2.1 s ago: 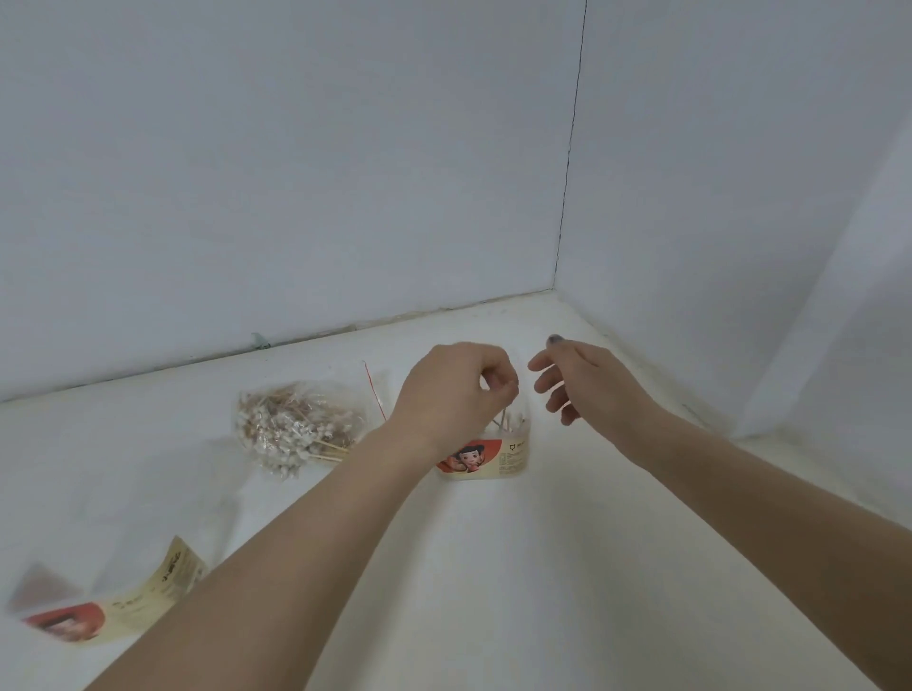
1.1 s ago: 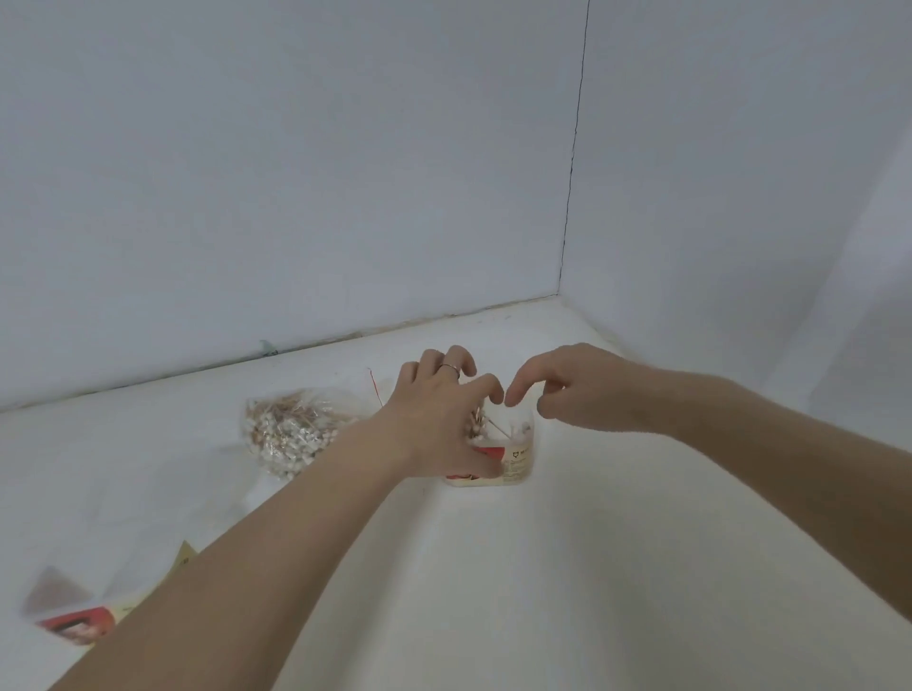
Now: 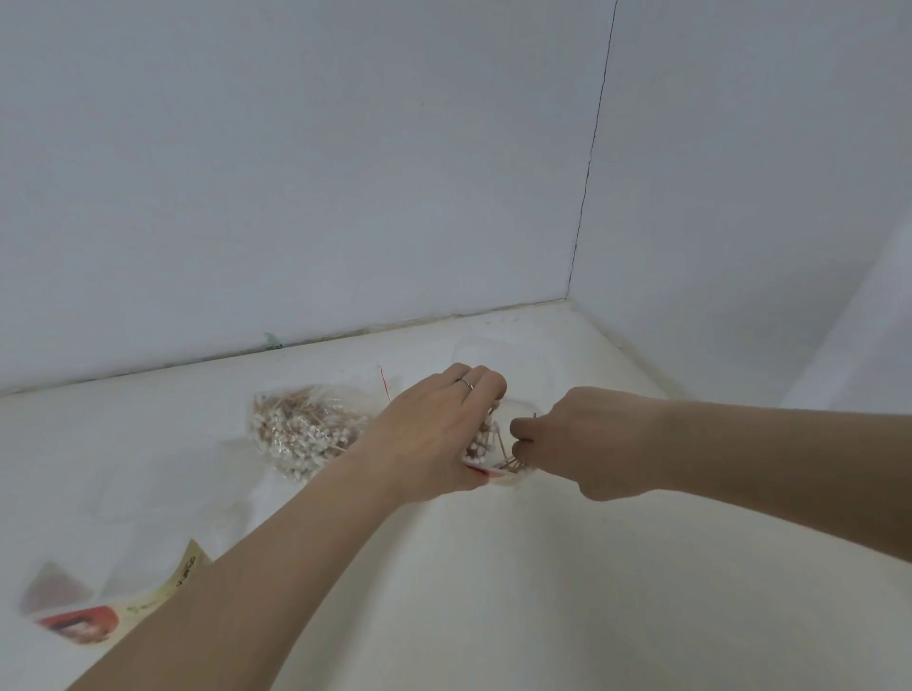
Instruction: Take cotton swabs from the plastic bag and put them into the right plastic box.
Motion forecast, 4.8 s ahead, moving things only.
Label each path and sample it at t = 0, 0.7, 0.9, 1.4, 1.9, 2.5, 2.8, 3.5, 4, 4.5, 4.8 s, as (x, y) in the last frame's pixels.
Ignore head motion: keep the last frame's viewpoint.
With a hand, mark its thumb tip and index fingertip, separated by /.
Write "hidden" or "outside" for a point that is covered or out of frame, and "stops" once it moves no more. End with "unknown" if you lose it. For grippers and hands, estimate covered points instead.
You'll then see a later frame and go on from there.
left hand: (485, 471)/(490, 408) (484, 455)/(497, 403) (483, 461)/(496, 407) (485, 465)/(495, 410) (486, 465)/(494, 411) (485, 465)/(491, 405) (488, 464)/(496, 408) (488, 468)/(494, 409) (491, 466)/(491, 406) (493, 465)/(488, 405) (504, 459)/(490, 402)
right hand: (568, 450)/(537, 448) (566, 465)/(514, 434) (563, 454)/(511, 442) (564, 460)/(531, 444) (561, 458)/(528, 442) (547, 504)/(500, 450) (549, 509)/(511, 475) (527, 512)/(505, 470) (492, 488)/(499, 454) (513, 451)/(533, 471) (519, 446)/(537, 474)

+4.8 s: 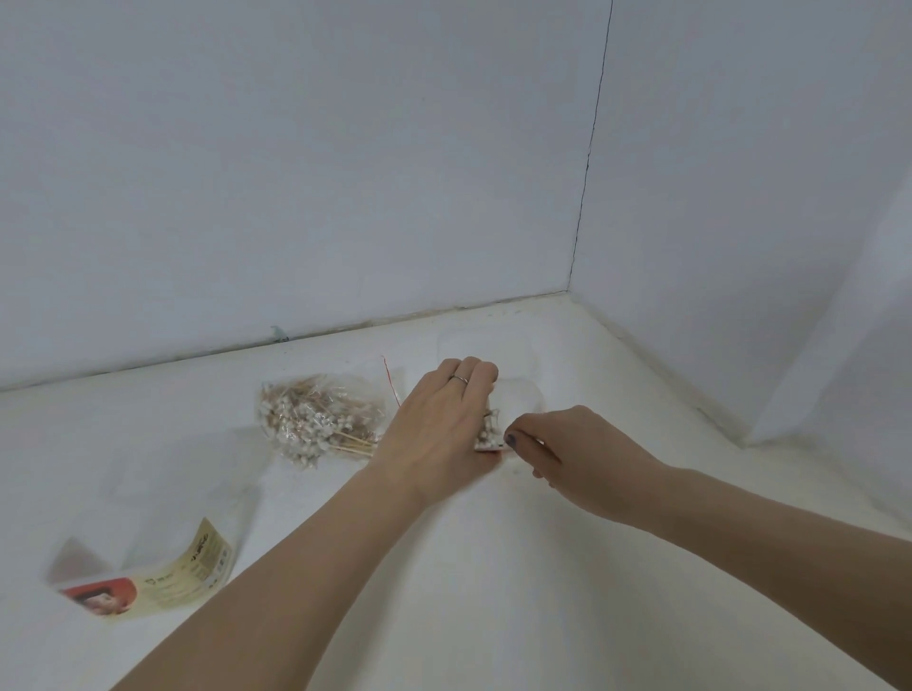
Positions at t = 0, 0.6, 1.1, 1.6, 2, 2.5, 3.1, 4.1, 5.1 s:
clear plastic swab box with red and yellow label: (500, 419) (500, 423) (500, 430) (500, 434) (501, 435) (501, 434) (478, 451) stops
clear zip bag of cotton swabs: (323, 417) (323, 417) (323, 417) (323, 417) (323, 417) (323, 417) (323, 417) (292, 436) (300, 472)
left hand: (503, 443)/(490, 388) (514, 451)/(488, 383) (520, 441)/(488, 377) (519, 441)/(490, 373) (516, 444)/(491, 374) (511, 453)/(490, 365) (367, 467)/(336, 343) (305, 430)/(302, 404) (335, 425)/(323, 415)
right hand: (517, 430)/(534, 458) (512, 444)/(531, 456) (521, 459)/(525, 452) (532, 447)/(535, 449) (539, 450)/(529, 445) (547, 442)/(511, 407) (428, 393)/(403, 378) (370, 431)/(352, 452) (382, 434)/(373, 437)

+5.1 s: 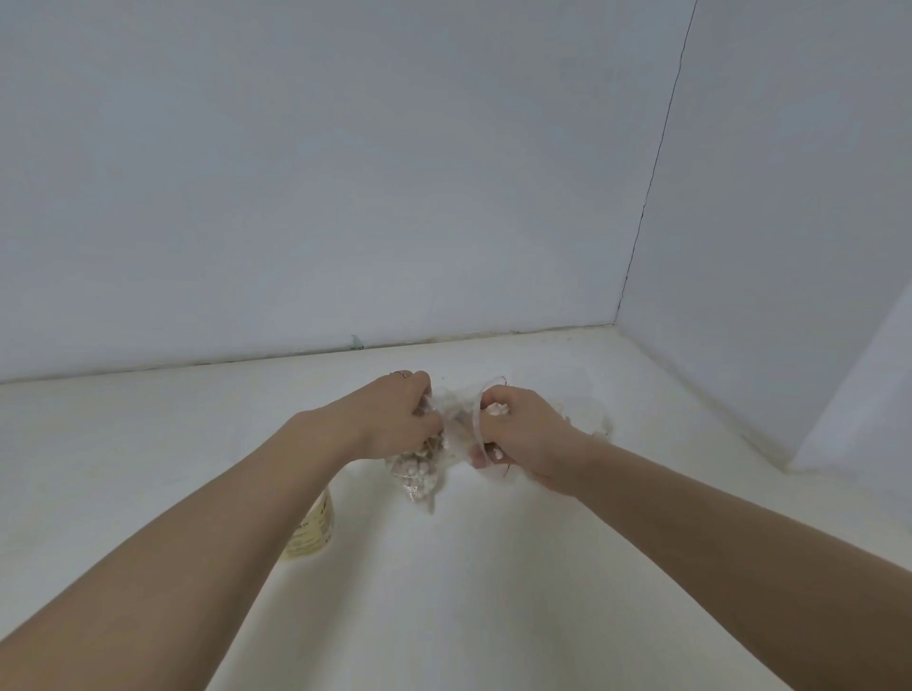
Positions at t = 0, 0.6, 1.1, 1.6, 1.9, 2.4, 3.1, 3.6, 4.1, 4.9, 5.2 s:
clear zip bag of cotton swabs: (435, 442) (443, 432) (459, 430) (445, 423) (439, 417) (437, 420) (444, 415) stops
thick bunch of cotton swabs: (493, 413) (508, 414) (502, 408) (509, 402) (518, 386) (552, 357) (589, 369) (599, 381) stops
left hand: (438, 415)/(425, 407) (431, 430)/(433, 409) (448, 429)/(443, 410) (425, 412)/(425, 397) (418, 402)/(417, 388) (425, 414)/(412, 381) (573, 391)/(556, 374) (579, 411)/(569, 407) (537, 386)/(525, 399) (561, 420)/(581, 408) (592, 353)/(611, 397)
right hand: (479, 425)/(473, 426) (484, 397)/(488, 408) (497, 409)/(480, 409) (495, 389)/(488, 391) (508, 371)/(499, 376) (549, 337)/(542, 341) (589, 350)/(578, 357) (599, 360)/(584, 369) (612, 360)/(603, 368) (601, 360)/(583, 373) (601, 360)/(583, 371)

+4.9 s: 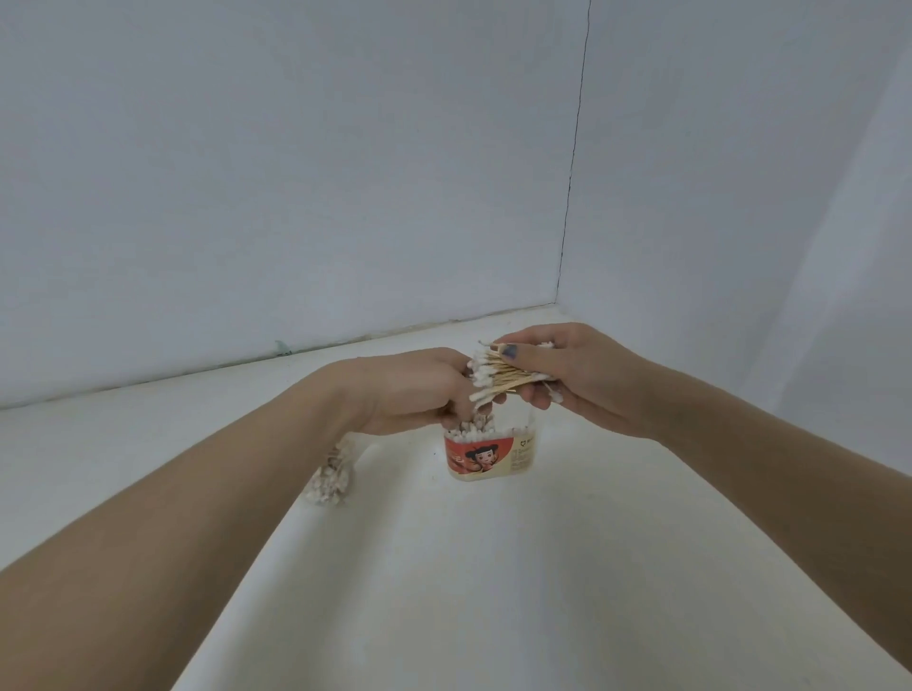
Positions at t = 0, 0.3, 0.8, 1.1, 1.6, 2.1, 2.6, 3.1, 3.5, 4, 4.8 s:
thick bunch of cotton swabs: (509, 375) (508, 374) (502, 385) (502, 385) (506, 387) (506, 378) (518, 376) (523, 375) (522, 377) (527, 380) (532, 376)
left hand: (465, 422)/(486, 407) (491, 346)/(517, 391) (486, 350)/(496, 387) (482, 370)/(493, 391) (489, 363)/(497, 385) (485, 358)/(487, 383) (497, 354)/(504, 380) (503, 331)/(509, 367) (495, 346)/(496, 374) (506, 353)/(511, 384) (516, 340)/(513, 372)
right hand: (503, 353)/(488, 367) (504, 352)/(490, 365) (491, 365)/(486, 347) (506, 334)/(509, 362) (519, 331)/(513, 370) (520, 339)/(498, 373) (537, 334)/(515, 371) (528, 341)/(516, 355) (530, 343)/(520, 365) (540, 330)/(536, 365) (547, 346)/(539, 361)

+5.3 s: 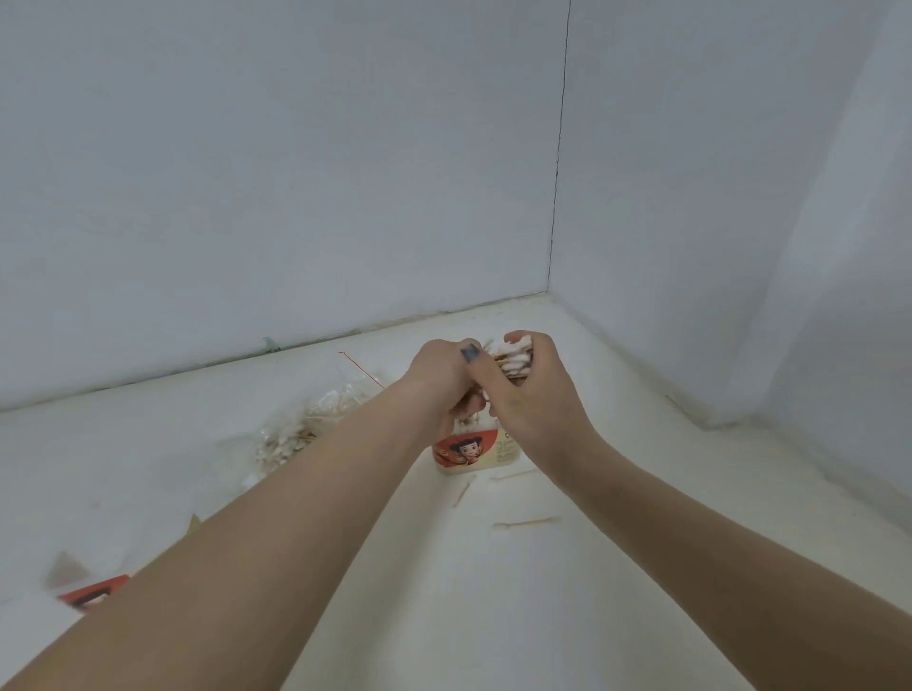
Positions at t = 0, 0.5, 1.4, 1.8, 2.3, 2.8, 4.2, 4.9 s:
thick bunch of cotton swabs: (509, 359) (508, 368) (499, 358) (492, 354) (499, 351) (513, 357) (485, 409) hidden
left hand: (465, 366)/(476, 369) (487, 345)/(491, 368) (447, 314)/(468, 335) (461, 301)/(495, 324) (474, 320)/(482, 339) (451, 323)/(463, 343) (492, 434)/(473, 397) (355, 374)/(323, 329)
right hand: (466, 347)/(498, 339) (536, 309)/(523, 337) (518, 312)/(519, 348) (509, 314)/(495, 324) (506, 314)/(505, 330) (513, 315)/(523, 337) (513, 381)/(510, 409) (421, 382)/(394, 382)

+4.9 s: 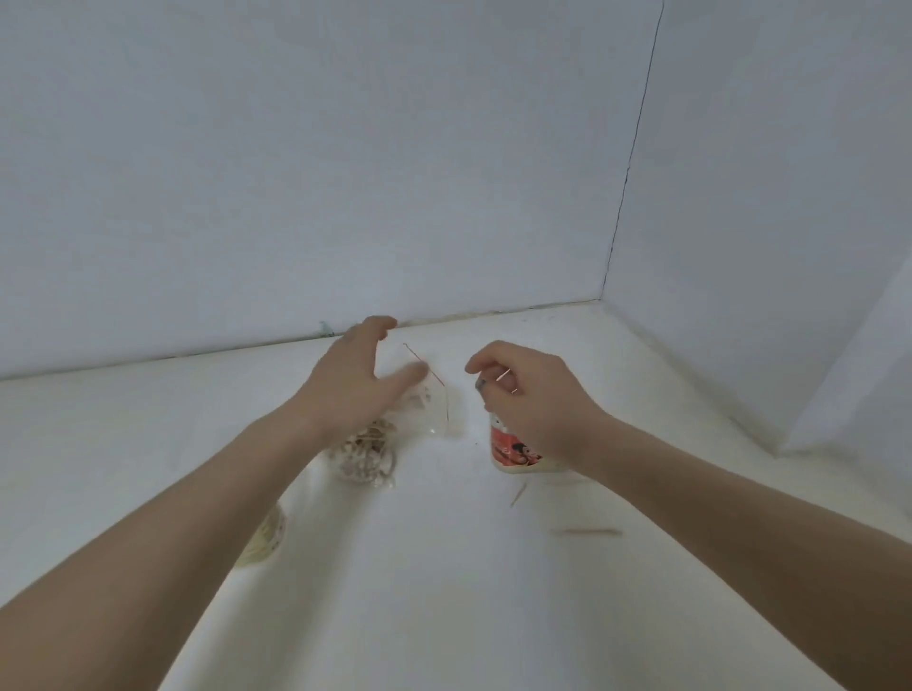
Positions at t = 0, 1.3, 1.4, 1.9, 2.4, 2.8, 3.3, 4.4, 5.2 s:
clear zip bag of cotton swabs: (385, 427) (373, 436) (373, 437) (373, 437) (373, 429) (372, 430) (364, 425) stops
small bunch of cotton swabs: hidden hidden hidden (402, 420) (422, 404) (466, 386) (528, 392) (541, 401) (551, 400)
left hand: (429, 365)/(396, 317) (375, 439)/(384, 397) (374, 439)/(385, 399) (373, 441)/(381, 404) (370, 429)/(358, 404) (401, 436)/(399, 337) (530, 427)/(514, 378) (548, 419)/(541, 412) (532, 370)/(533, 387)
right hand: (495, 379)/(468, 376) (400, 426)/(401, 419) (400, 429)/(396, 430) (407, 429)/(394, 440) (433, 400)/(419, 404) (489, 376)/(477, 377) (545, 389)/(523, 388) (562, 374)/(554, 386) (565, 349)/(558, 382)

